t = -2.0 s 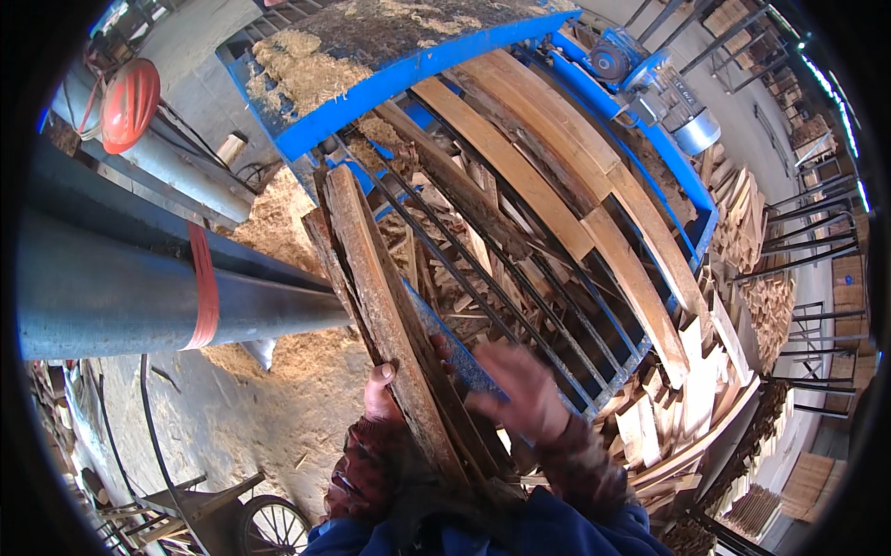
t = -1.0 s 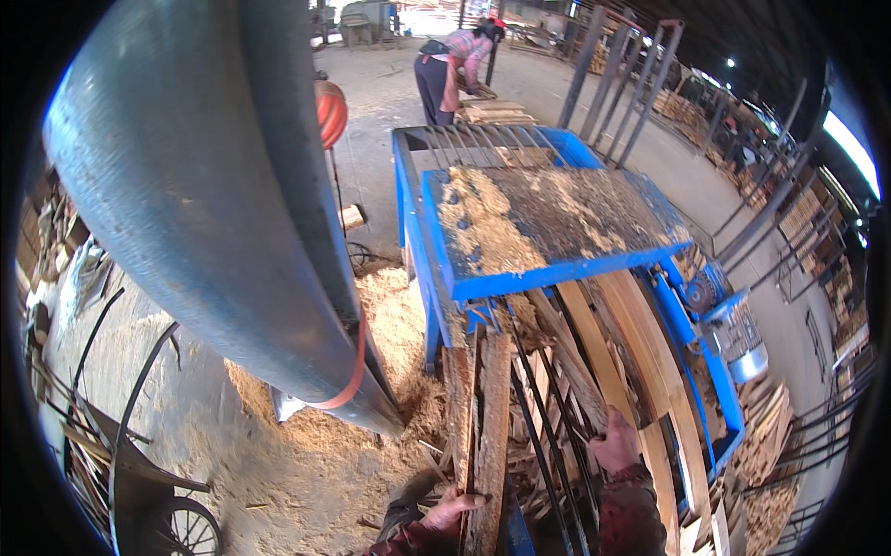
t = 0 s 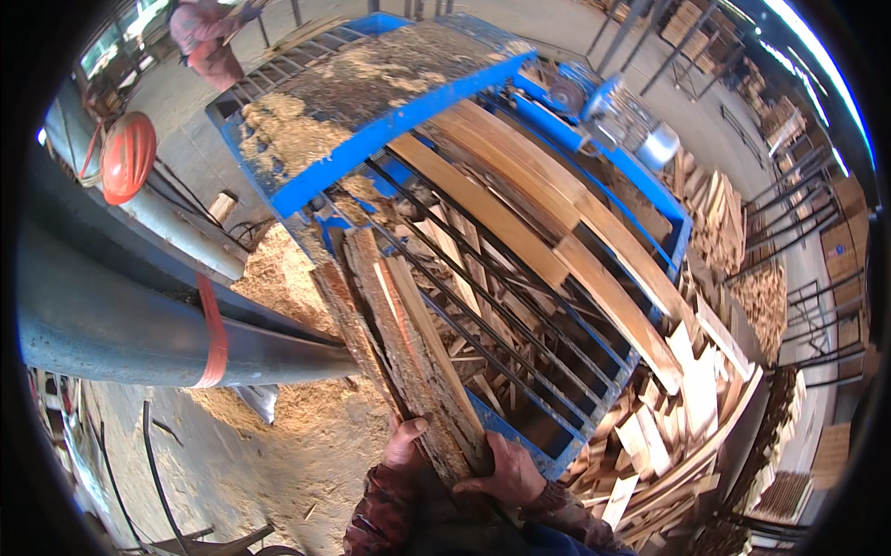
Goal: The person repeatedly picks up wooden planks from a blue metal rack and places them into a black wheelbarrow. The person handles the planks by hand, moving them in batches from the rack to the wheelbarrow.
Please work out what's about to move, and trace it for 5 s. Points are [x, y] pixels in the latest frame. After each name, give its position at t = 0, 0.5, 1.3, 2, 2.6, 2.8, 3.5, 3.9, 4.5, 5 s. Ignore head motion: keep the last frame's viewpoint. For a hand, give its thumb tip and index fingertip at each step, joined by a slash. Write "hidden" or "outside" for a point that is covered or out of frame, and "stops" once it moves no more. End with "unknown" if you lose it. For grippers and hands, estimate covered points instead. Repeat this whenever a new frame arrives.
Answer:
bundle of bark-edged planks: [406, 354] [369, 352] [207, 460] outside outside outside outside outside hidden hidden
dark bark-covered plank: [434, 354] [416, 357] hidden hidden hidden hidden hidden hidden hidden hidden
left hand: [421, 424]/[425, 397] [425, 462]/[412, 414] outside/[287, 551] outside outside outside outside unknown
right hand: [458, 488]/[482, 434] [471, 509]/[477, 439] outside/[380, 536] outside outside outside outside outside unknown

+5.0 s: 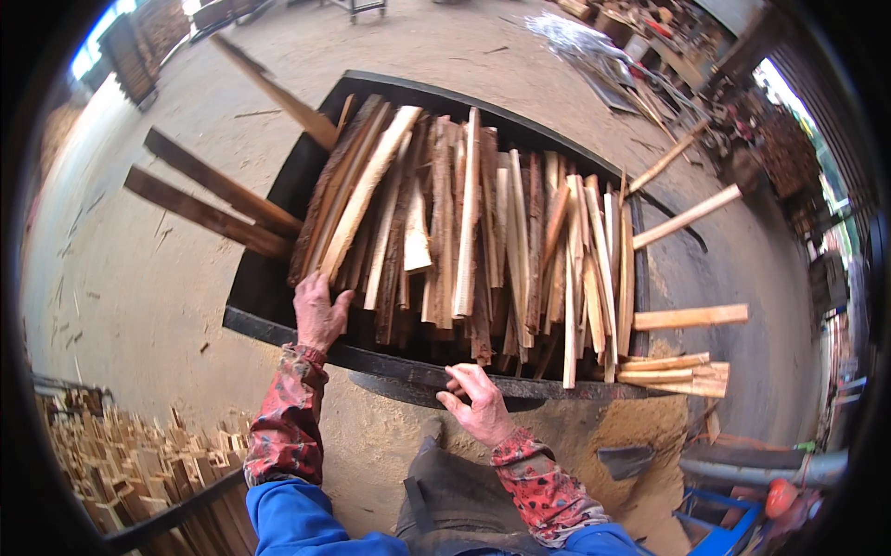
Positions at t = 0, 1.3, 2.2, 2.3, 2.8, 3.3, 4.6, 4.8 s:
left hand: [347, 294]/[325, 275] [533, 443]/[533, 437] [612, 501]/[610, 495] [610, 513]/[609, 506] outside/[594, 555] outside outside outside
right hand: [440, 398]/[448, 371] [551, 524]/[549, 526] outside outside outside outside outside outside

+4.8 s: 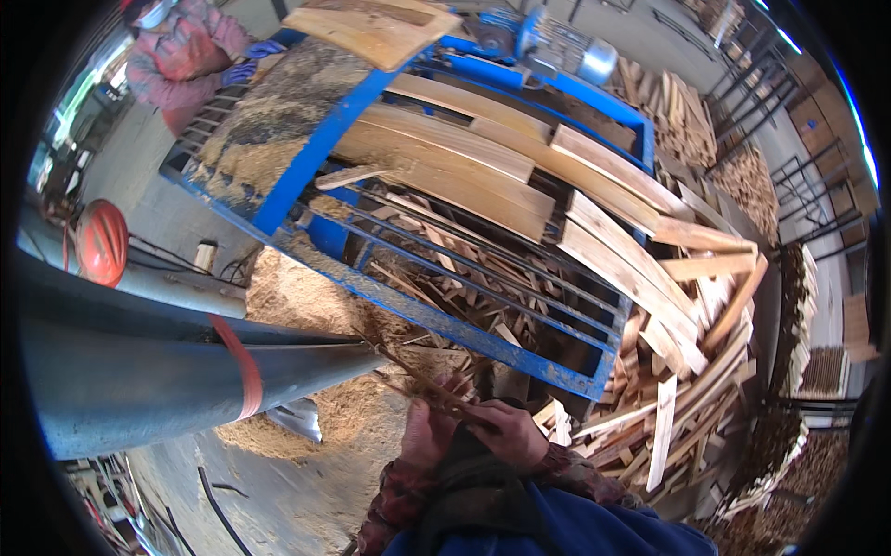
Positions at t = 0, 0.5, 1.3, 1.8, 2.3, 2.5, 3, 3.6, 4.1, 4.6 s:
thin pointed wooden stick: [425, 384] [393, 408] [395, 392] [421, 400] [420, 389] [419, 384] [426, 376] [455, 368] [429, 375] [392, 381]
flat pale plank: [629, 284] [629, 284] [629, 284] [622, 273] [556, 311] [565, 272] [651, 277] hidden hidden hidden
left hand: [415, 394]/[444, 377] [398, 404]/[422, 404] [411, 408]/[422, 410] [444, 415]/[451, 414] unknown
right hand: [477, 426]/[469, 408] [450, 464]/[436, 445] [622, 354]/[644, 325] [659, 325]/[667, 302] [585, 382]/[576, 378] [562, 335]/[549, 334] [651, 336]/[638, 333] [675, 379]/[677, 374] [582, 380]/[586, 368] [532, 383]/[533, 369]

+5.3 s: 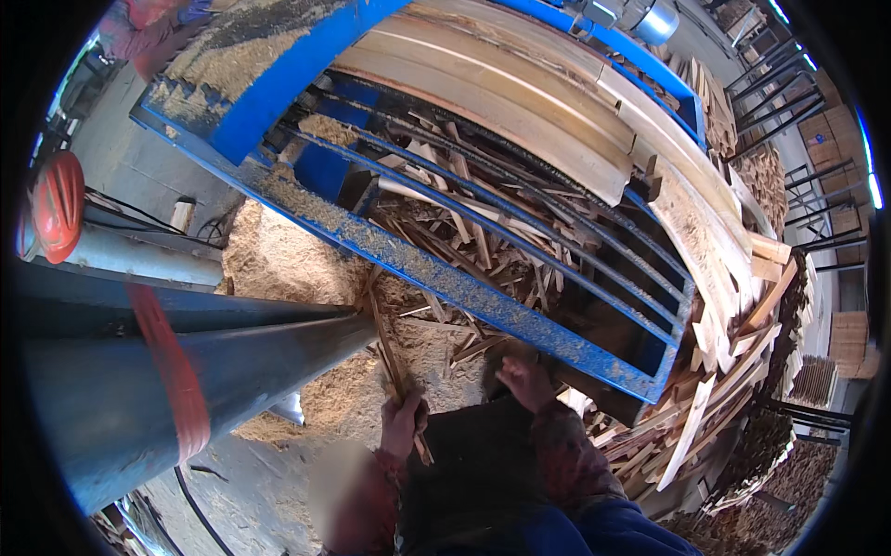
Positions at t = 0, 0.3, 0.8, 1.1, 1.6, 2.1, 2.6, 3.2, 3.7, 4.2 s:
thin pointed wooden stick: [391, 364] [400, 314] [410, 303] [428, 280] [431, 282] [435, 282] [432, 283] [436, 216] hidden hidden
short pale wood strip: hidden hidden hidden hidden [423, 287] [431, 287] [433, 290] [446, 234] [459, 232] [454, 258]
long thin wood strip: hidden hidden hidden hidden [522, 227] [579, 187] [534, 132] hidden hidden hidden
large bundle of wood offcuts: hidden hidden hidden hidden [491, 184] [491, 184] [491, 184] [495, 181] [487, 198] [471, 231]
left hand: [419, 394]/[425, 399] [418, 322]/[424, 336] [428, 314]/[433, 320] [451, 312]/[444, 304] [441, 298]/[435, 294] [442, 294]/[438, 291] [443, 292]/[440, 291] [452, 230]/[453, 229] [446, 215]/[449, 221] [453, 249]/[450, 243]
right hand: [496, 374]/[503, 361] [511, 256]/[514, 245] [516, 244]/[519, 235] [475, 272]/[475, 267] [417, 285]/[411, 257] [581, 194]/[583, 183] [555, 154]/[567, 143] [544, 171]/[557, 160] [536, 200]/[539, 186] [519, 252]/[519, 227]

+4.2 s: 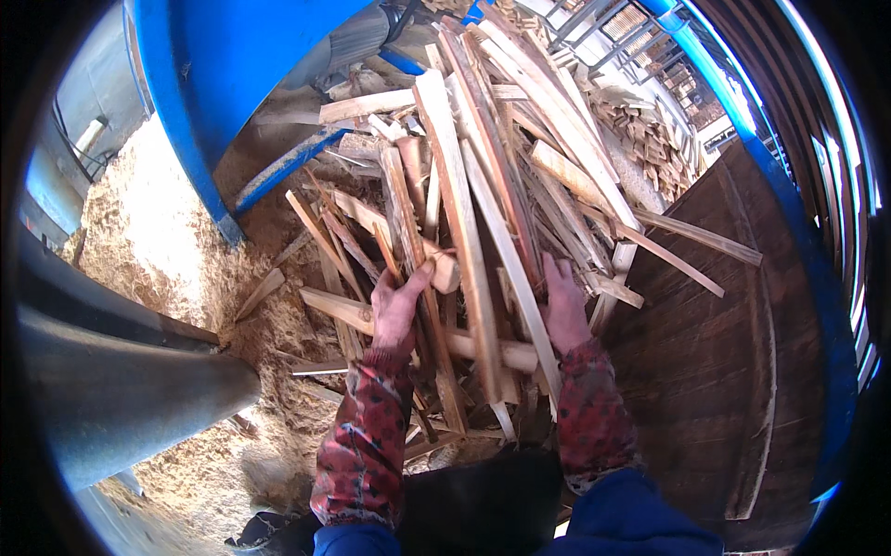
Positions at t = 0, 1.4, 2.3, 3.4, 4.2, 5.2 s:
short pale wood strip: [420, 285] [386, 357] [381, 365] hidden hidden hidden
large bundle of wood offcuts: [480, 229] [430, 297] [407, 332] [406, 335] [406, 335] [403, 366]
left hand: [427, 264]/[416, 257] [344, 346]/[372, 339] [367, 374]/[362, 367] [364, 355]/[337, 345] [372, 355]/[354, 345] [346, 365]/[351, 360]
right hand: [536, 296]/[548, 251] [489, 310]/[505, 280] [508, 326]/[515, 326] [479, 370]/[485, 358] [467, 366]/[459, 361] [466, 398]/[465, 378]

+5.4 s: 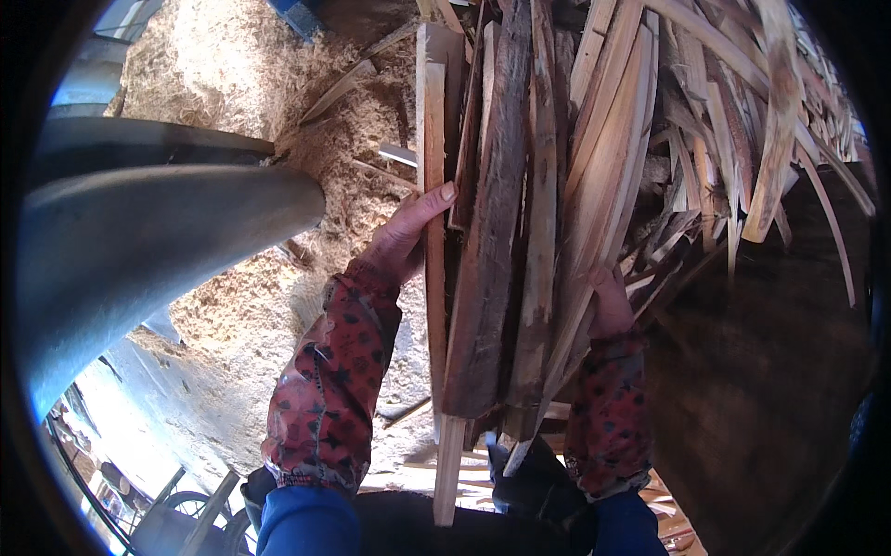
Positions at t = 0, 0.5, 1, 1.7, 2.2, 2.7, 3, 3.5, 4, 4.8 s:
large bundle of wood offcuts: [518, 222] [506, 320] [493, 417] [550, 511] [510, 531] outside outside hidden hidden hidden
left hand: [446, 182]/[466, 184] [416, 287]/[464, 281] [392, 472]/[432, 413] outside/[502, 555] outside outside outside unknown
right hand: [584, 265]/[583, 251] [589, 355]/[573, 323] [554, 465]/[539, 432] [605, 517]/[586, 469] [408, 551]/[418, 505] outside/[268, 529] outside outside unknown

